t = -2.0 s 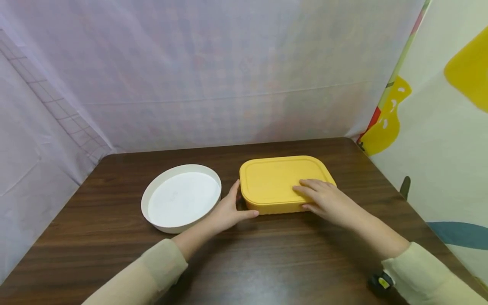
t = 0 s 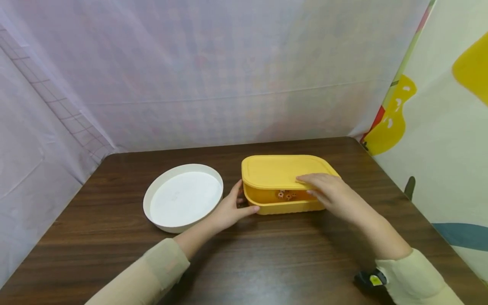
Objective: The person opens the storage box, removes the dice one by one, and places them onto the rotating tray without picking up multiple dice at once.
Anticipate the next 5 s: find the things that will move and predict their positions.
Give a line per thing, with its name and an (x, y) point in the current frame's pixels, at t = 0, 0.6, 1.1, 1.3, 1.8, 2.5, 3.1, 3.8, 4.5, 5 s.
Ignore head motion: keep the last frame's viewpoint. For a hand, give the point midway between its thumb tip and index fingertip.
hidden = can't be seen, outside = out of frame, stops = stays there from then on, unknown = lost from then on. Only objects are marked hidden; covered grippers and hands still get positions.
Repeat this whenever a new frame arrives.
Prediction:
yellow plastic lid: (287, 172) (287, 162) (287, 152) (292, 147) (303, 141) (314, 139) (329, 140) (346, 153) (357, 170) (357, 172)
right hand: (308, 185) (310, 173) (315, 164) (321, 159) (331, 153) (343, 147) (359, 141) (378, 142) (394, 153) (385, 155)

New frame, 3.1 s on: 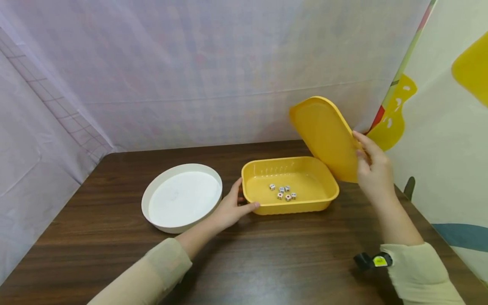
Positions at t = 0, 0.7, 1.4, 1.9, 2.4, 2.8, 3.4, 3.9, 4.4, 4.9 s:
yellow plastic lid: (329, 140) (346, 152) (358, 170) (357, 172) (356, 176) (354, 181) (353, 186) stops
right hand: (359, 141) (379, 142) (394, 153) (385, 155) (376, 164) (374, 173) (374, 181) (370, 173) (361, 161) (351, 159)

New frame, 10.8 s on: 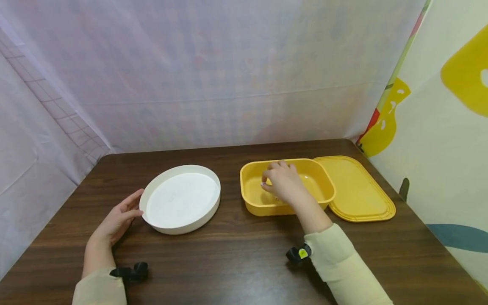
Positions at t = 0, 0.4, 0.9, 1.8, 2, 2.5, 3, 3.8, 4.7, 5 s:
small white die: (263, 184) (259, 183) (250, 185) (221, 195) (217, 196) (208, 201) (205, 205) stops
right hand: (269, 184) (265, 184) (256, 185) (229, 193) (225, 195) (216, 199) (212, 205) (215, 201) (232, 186) (243, 184)

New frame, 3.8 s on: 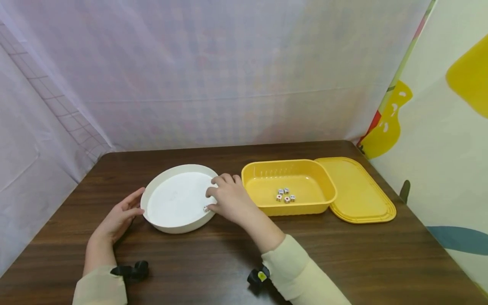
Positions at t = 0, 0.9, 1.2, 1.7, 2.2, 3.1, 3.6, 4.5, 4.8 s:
right hand: (216, 201) (234, 186) (245, 184) (260, 179) (279, 184) (282, 193) (284, 196) (283, 194) (281, 190)

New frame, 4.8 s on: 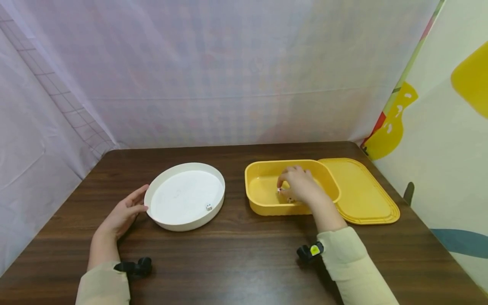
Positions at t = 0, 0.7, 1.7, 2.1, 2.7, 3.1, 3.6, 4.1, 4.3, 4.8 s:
small white die: (279, 190) (267, 184) (232, 193) (220, 195) (215, 197) (214, 199) stops
right hand: (284, 190) (273, 185) (239, 193) (228, 194) (222, 197) (222, 198) (224, 194) (234, 189) (239, 185) (249, 185)

